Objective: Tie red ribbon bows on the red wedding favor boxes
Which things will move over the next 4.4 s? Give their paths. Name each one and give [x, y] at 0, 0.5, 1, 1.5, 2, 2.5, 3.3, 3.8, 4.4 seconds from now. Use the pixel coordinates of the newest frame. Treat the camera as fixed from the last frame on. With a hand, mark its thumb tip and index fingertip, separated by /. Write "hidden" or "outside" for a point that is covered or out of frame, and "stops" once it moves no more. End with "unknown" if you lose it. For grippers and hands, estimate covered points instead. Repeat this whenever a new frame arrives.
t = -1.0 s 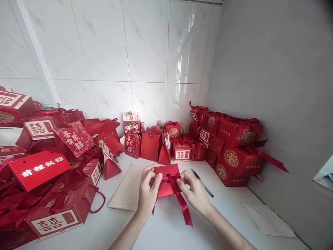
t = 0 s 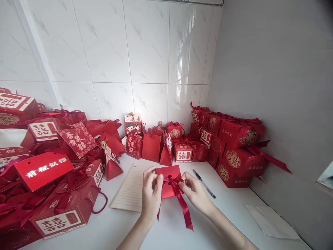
left hand: [160, 174]/[161, 182] [159, 175]/[161, 184] [159, 174]/[161, 184] [162, 178]/[163, 185] [161, 181]/[162, 185] [161, 175]/[161, 183] [161, 176]/[159, 180] [162, 178]/[160, 178] [159, 173]/[158, 176]
right hand: [178, 179]/[184, 186] [179, 178]/[186, 186] [180, 177]/[186, 184] [181, 177]/[185, 183] [181, 177]/[187, 184] [180, 177]/[186, 185] [179, 178]/[184, 186] [180, 181]/[183, 186] [176, 185]/[177, 189]

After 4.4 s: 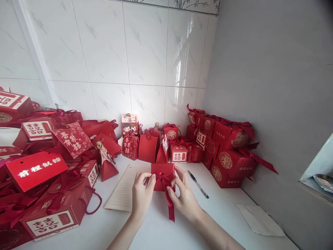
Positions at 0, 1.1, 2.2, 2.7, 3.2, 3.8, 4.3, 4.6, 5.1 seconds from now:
left hand: [154, 174]/[153, 178] [156, 173]/[160, 176] [159, 177]/[159, 177] [158, 177]/[160, 183] [156, 178]/[158, 174] [160, 177]/[160, 180] [154, 173]/[154, 180] [152, 175]/[152, 183] [155, 176]/[154, 184]
right hand: [170, 186]/[171, 190] [173, 181]/[175, 186] [175, 179]/[178, 184] [173, 181]/[177, 187] [173, 180]/[178, 186] [174, 178]/[178, 185] [175, 176]/[178, 185] [176, 175]/[177, 184] [175, 174]/[178, 182]

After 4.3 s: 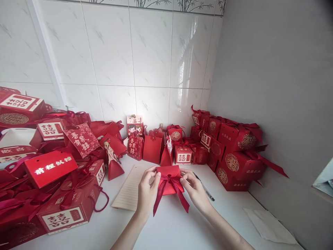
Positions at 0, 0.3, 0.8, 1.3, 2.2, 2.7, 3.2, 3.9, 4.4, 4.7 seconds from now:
left hand: [159, 174]/[159, 181] [157, 176]/[158, 184] [160, 176]/[160, 184] [160, 175]/[160, 185] [160, 175]/[157, 172] [169, 182]/[161, 168] unknown
right hand: [181, 177]/[183, 186] [181, 176]/[183, 185] [181, 175]/[183, 183] [181, 175]/[184, 184] [170, 201]/[161, 202] [169, 207]/[161, 211] [165, 219]/[161, 217] [180, 177]/[182, 184] stops

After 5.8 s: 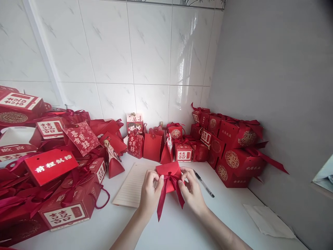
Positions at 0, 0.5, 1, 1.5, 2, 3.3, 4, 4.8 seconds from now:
left hand: [160, 176]/[159, 184] [161, 179]/[160, 182] [160, 178]/[159, 179] [159, 177]/[158, 178] [152, 171]/[153, 174] [157, 174]/[157, 181] [160, 177]/[159, 175] [152, 180]/[154, 181]
right hand: [179, 179]/[181, 185] [180, 175]/[183, 185] [181, 174]/[182, 183] [183, 173]/[183, 182] [180, 174]/[182, 183] [172, 194]/[179, 165] [173, 194]/[178, 169] [173, 186]/[178, 168]

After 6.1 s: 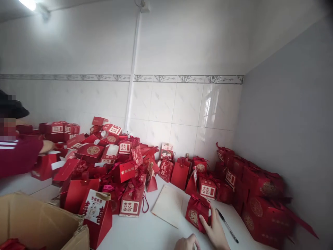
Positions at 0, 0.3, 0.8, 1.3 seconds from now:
small red favor box with ribbon bow: [198, 211] [200, 223] [192, 246] [190, 249]
left hand: [198, 249]/outside [175, 225]/[174, 228] [175, 244]/[180, 238] [173, 249]/[182, 249]
right hand: [202, 213]/[206, 202] [203, 234]/[210, 212] outside/[198, 227] outside

